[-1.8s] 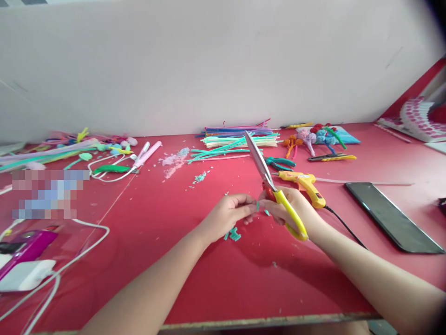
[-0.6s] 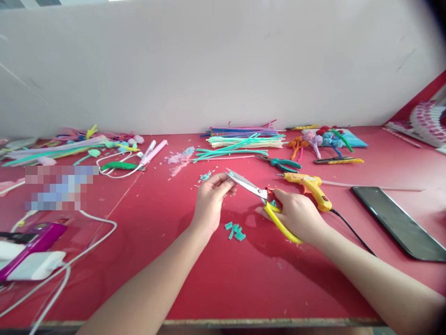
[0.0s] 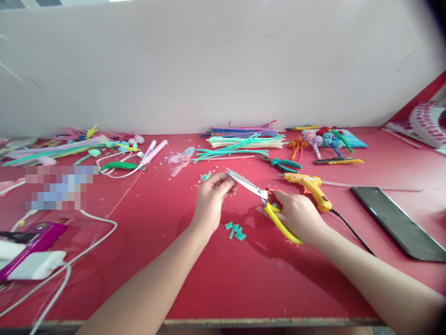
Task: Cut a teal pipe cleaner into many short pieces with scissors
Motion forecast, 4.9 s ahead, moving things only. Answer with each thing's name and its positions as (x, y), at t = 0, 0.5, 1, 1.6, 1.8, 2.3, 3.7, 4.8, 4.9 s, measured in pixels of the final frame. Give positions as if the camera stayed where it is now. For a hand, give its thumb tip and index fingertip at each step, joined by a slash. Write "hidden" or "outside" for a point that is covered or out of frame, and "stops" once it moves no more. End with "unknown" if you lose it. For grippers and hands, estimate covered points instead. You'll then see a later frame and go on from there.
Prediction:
yellow-handled scissors: (265, 197) (267, 195) (277, 191) (269, 197) (265, 197) (264, 199) (277, 191) (264, 199) (264, 199)
short teal pipe cleaner piece: (229, 175) (233, 176) (265, 208) (243, 185) (231, 180) (229, 175) (264, 205) (230, 176) (230, 176)
left hand: (234, 181)/(236, 179) (237, 182)/(239, 183) (264, 209)/(265, 217) (246, 191)/(244, 192) (234, 185)/(233, 185) (231, 183)/(232, 182) (264, 208)/(266, 213) (233, 183)/(234, 182) (233, 183)/(234, 182)

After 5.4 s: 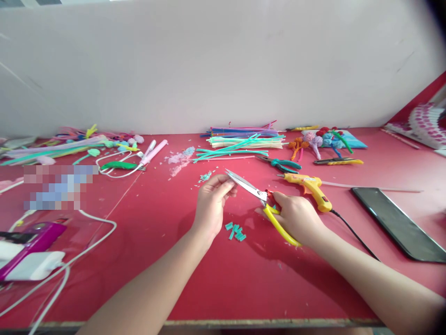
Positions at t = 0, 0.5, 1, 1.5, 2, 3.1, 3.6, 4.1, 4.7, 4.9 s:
yellow-handled scissors: (265, 199) (266, 197) (277, 191) (271, 196) (269, 198) (278, 190) (275, 187) (270, 197) stops
short teal pipe cleaner piece: (230, 175) (232, 178) (262, 202) (252, 194) (257, 200) hidden hidden hidden hidden hidden
short teal pipe cleaner piece: hidden hidden hidden hidden hidden (229, 225) (231, 226) (250, 211) (263, 212) (259, 206)
left hand: (233, 183)/(235, 180) (235, 183)/(236, 182) (262, 207)/(260, 211) (253, 199)/(250, 202) (252, 204)/(253, 208) (241, 191)/(234, 200) (227, 219)/(232, 221) (246, 213)/(245, 216) (264, 217)/(263, 218) (263, 208)/(260, 211)
right hand: (263, 209)/(277, 211) (265, 207)/(280, 213) (270, 208)/(268, 207) (269, 211)/(272, 214) (268, 210)/(272, 214) (282, 197)/(291, 204) (277, 196)/(286, 202) (271, 207)/(276, 213) (268, 214)/(271, 216) (266, 209)/(274, 213)

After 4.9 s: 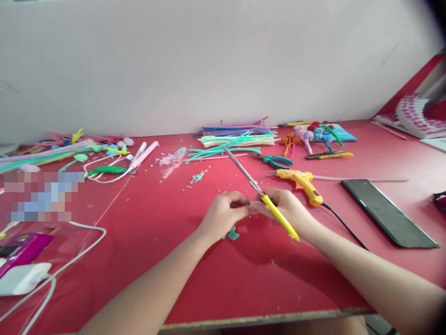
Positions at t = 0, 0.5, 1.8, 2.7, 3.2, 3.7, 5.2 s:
yellow-handled scissors: (261, 194) (258, 195) (257, 197) (266, 192) (260, 195) (258, 195) (274, 184)
short teal pipe cleaner piece: (249, 205) (221, 177) (219, 176) (255, 209) (228, 181) (220, 175) (253, 203)
left hand: (253, 207)/(251, 209) (226, 184)/(228, 182) (224, 182)/(226, 181) (257, 213)/(255, 215) (231, 186)/(232, 185) (226, 182)/(228, 182) (254, 207)/(256, 213)

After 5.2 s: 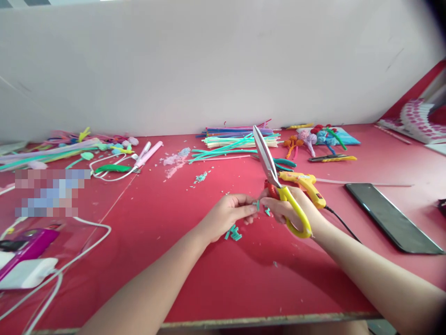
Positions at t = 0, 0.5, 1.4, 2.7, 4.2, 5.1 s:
yellow-handled scissors: (278, 185) (271, 191) (260, 198) (265, 195) (258, 199) (258, 199)
short teal pipe cleaner piece: (257, 204) (258, 210) (224, 176) (235, 182) (223, 174) (223, 173)
left hand: (258, 208)/(259, 214) (260, 212)/(258, 216) (228, 183)/(228, 180) (237, 188)/(237, 187) (227, 181)/(227, 179) (227, 181)/(227, 179)
right hand: (266, 203)/(266, 207) (263, 205)/(268, 211) (257, 208)/(270, 208) (260, 205)/(273, 211) (256, 209)/(271, 212) (257, 209)/(271, 213)

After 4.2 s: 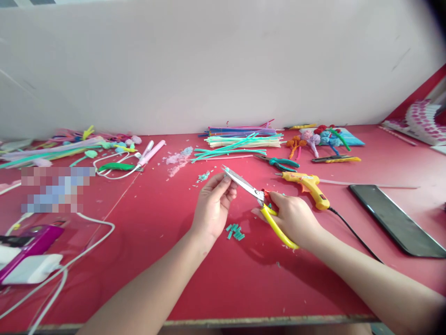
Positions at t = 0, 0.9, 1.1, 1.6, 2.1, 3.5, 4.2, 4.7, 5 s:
yellow-handled scissors: (261, 199) (261, 199) (266, 197) (277, 187) (279, 183) (253, 210) (268, 202) stops
short teal pipe cleaner piece: (226, 173) (227, 173) (235, 177) (262, 206) hidden hidden hidden hidden hidden
left hand: (231, 180)/(231, 178) (231, 180)/(231, 178) (236, 184)/(237, 182) (263, 208)/(264, 213) (233, 190)/(234, 190) (254, 208)/(253, 213) (232, 180)/(232, 182) stops
right hand: (259, 209)/(274, 213) (260, 209)/(274, 214) (260, 206)/(276, 212) (268, 203)/(271, 210) (274, 200)/(279, 206) (265, 215)/(272, 215) (261, 218)/(278, 220) (260, 219)/(278, 224) (260, 217)/(278, 224)

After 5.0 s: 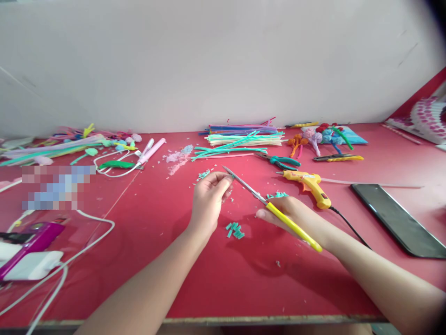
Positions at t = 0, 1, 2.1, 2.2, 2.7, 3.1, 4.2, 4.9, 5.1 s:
yellow-handled scissors: (267, 203) (272, 191) (284, 176) (281, 176) (280, 178) (277, 180) (266, 198) (264, 196) (263, 197)
short teal pipe cleaner piece: hidden hidden hidden (224, 224) (224, 224) (225, 224) (259, 210) (230, 178) (228, 177)
left hand: (232, 179)/(232, 182) (253, 193)/(256, 203) (261, 207)/(248, 177) (256, 194)/(244, 169) (221, 176)/(223, 171) (221, 225)/(223, 227) (260, 213)/(261, 214) (234, 183)/(234, 182) (232, 184)/(233, 182)
right hand: (260, 216)/(278, 223) (272, 199)/(281, 204) (285, 186)/(297, 191) (285, 186)/(295, 192) (284, 186)/(294, 193) (281, 190)/(289, 195) (266, 209)/(276, 213) (263, 208)/(277, 207) (261, 209)/(275, 208)

